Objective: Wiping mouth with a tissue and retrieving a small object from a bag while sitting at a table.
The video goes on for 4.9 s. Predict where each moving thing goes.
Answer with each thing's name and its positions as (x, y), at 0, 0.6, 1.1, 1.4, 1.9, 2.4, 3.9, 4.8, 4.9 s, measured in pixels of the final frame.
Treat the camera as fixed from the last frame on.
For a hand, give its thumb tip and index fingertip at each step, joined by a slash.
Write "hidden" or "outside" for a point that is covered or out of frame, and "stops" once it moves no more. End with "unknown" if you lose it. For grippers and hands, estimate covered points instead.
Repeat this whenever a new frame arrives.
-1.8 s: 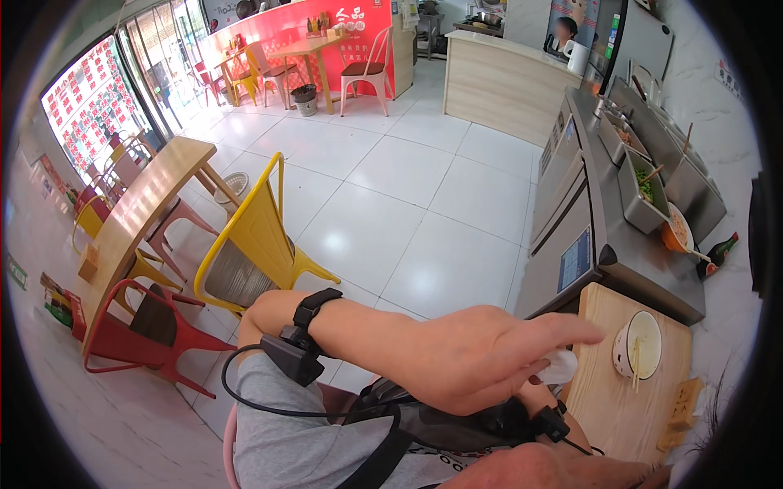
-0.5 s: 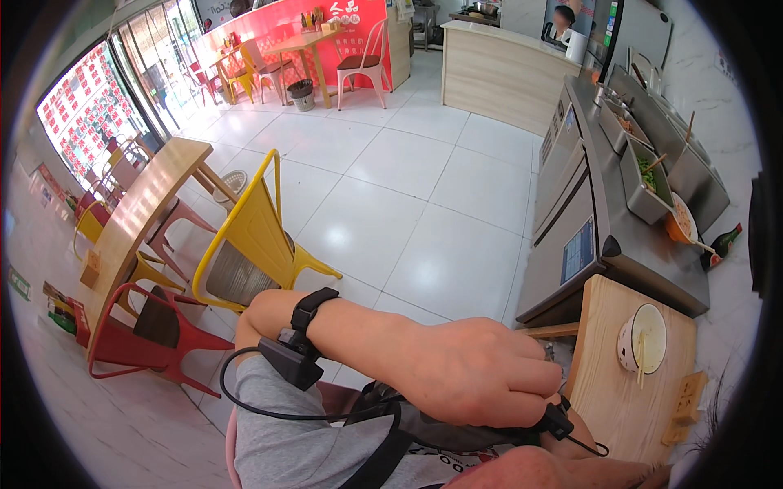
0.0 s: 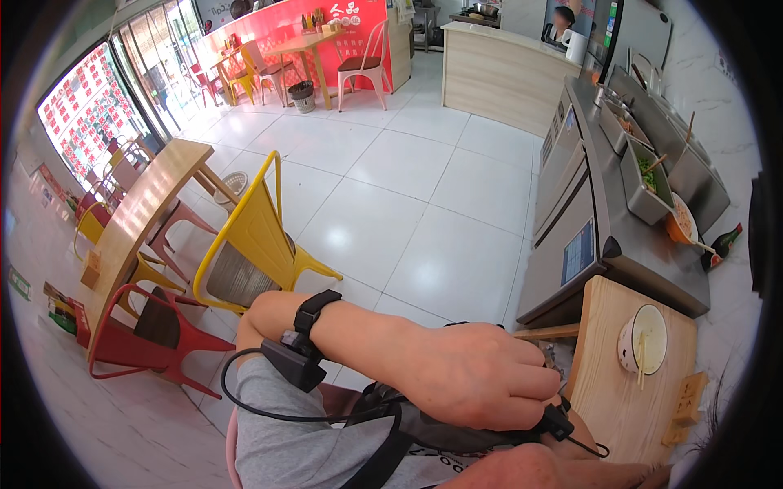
left hand: (504, 421)/(508, 402) (497, 439)/(499, 417) (510, 422)/(478, 410) (503, 426)/(479, 412) (504, 396)/(484, 395) (506, 398)/(487, 395) (467, 307)/(463, 303) (416, 333)/(438, 335) (416, 330)/(439, 335)

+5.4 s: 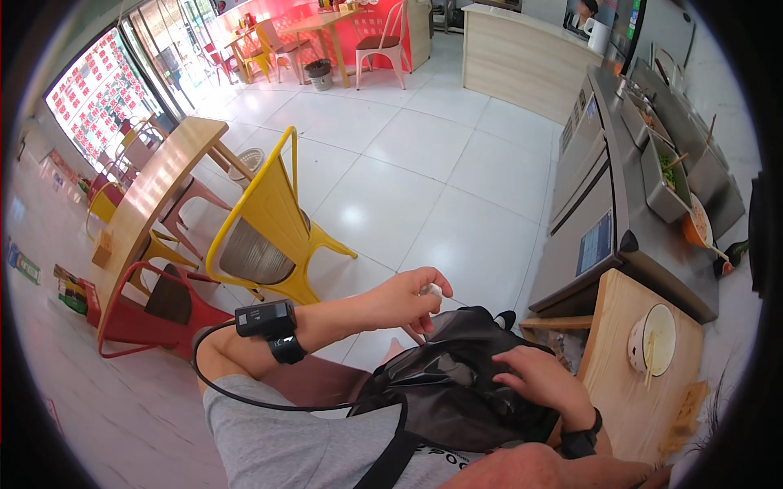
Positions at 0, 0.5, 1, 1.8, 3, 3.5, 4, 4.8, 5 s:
crumpled white tissue: (432, 290) (436, 308) hidden hidden hidden hidden hidden hidden hidden
left hand: (435, 301)/(447, 296) (453, 315)/(447, 317) (410, 347)/(428, 342) (413, 352)/(415, 347) (404, 345)/(424, 342) stops
right hand: (497, 381)/(499, 363) (515, 397)/(521, 384) stops

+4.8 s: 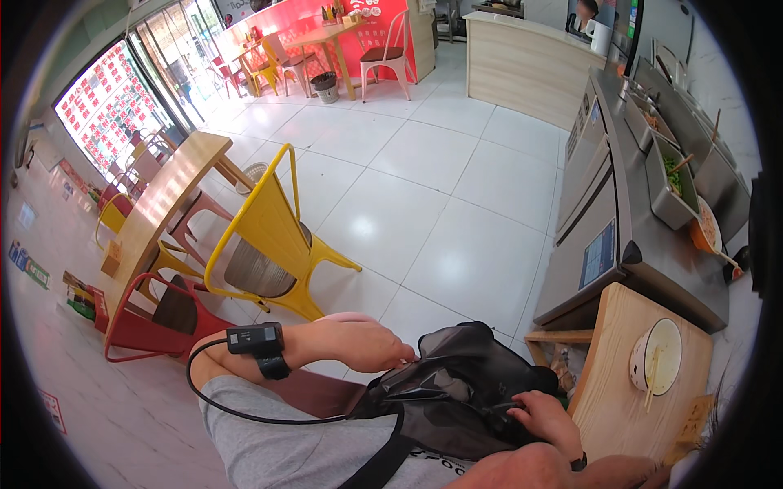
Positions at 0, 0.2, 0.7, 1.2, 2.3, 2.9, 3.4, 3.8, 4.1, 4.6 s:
left hand: (391, 362)/(415, 357) (391, 363)/(415, 356) (392, 363)/(415, 357) (391, 362)/(415, 357) (385, 362)/(404, 363) (397, 376)/(376, 364) (413, 372)/(392, 365) (428, 371)/(390, 366) (414, 370)/(406, 360) (403, 361)/(423, 354)

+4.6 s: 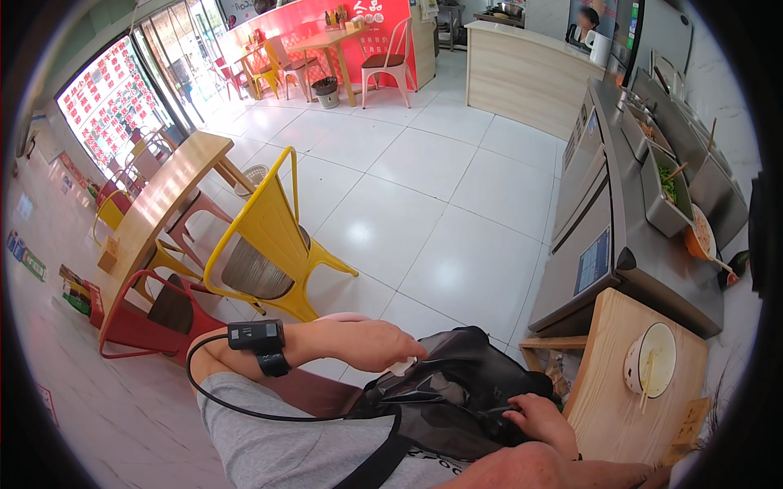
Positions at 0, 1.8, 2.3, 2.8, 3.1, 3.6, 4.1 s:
crumpled white tissue: (401, 366) (425, 359) (416, 361) (419, 353) stops
left hand: (401, 363)/(420, 356) (421, 368)/(420, 358) (413, 366)/(411, 361) (426, 362)/(408, 356) stops

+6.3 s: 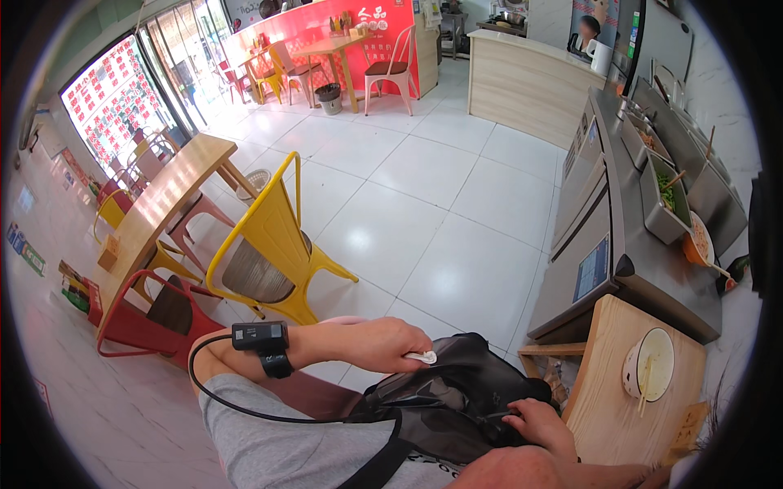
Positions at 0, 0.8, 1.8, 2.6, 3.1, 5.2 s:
crumpled white tissue: (423, 357) (424, 356) (423, 359) (474, 350) (593, 415) hidden
left hand: (425, 366)/(417, 360) (423, 364)/(414, 359) (422, 365)/(415, 359) (484, 365)/(480, 373) (577, 405)/(623, 427) outside/(334, 488)

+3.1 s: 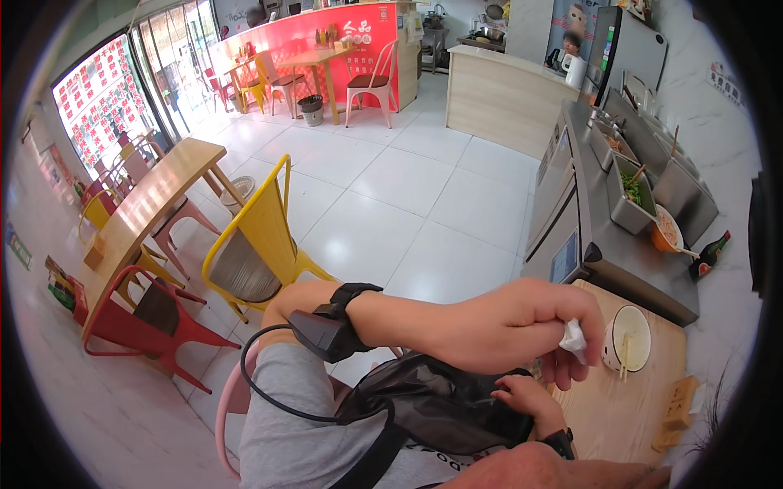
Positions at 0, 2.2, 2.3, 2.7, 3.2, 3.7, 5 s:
left hand: (557, 334)/(602, 347) (376, 425)/(371, 383) (385, 434)/(375, 387) (389, 434)/(380, 396) (554, 276)/(509, 324) (443, 346)/(447, 345) (437, 305)/(449, 310)

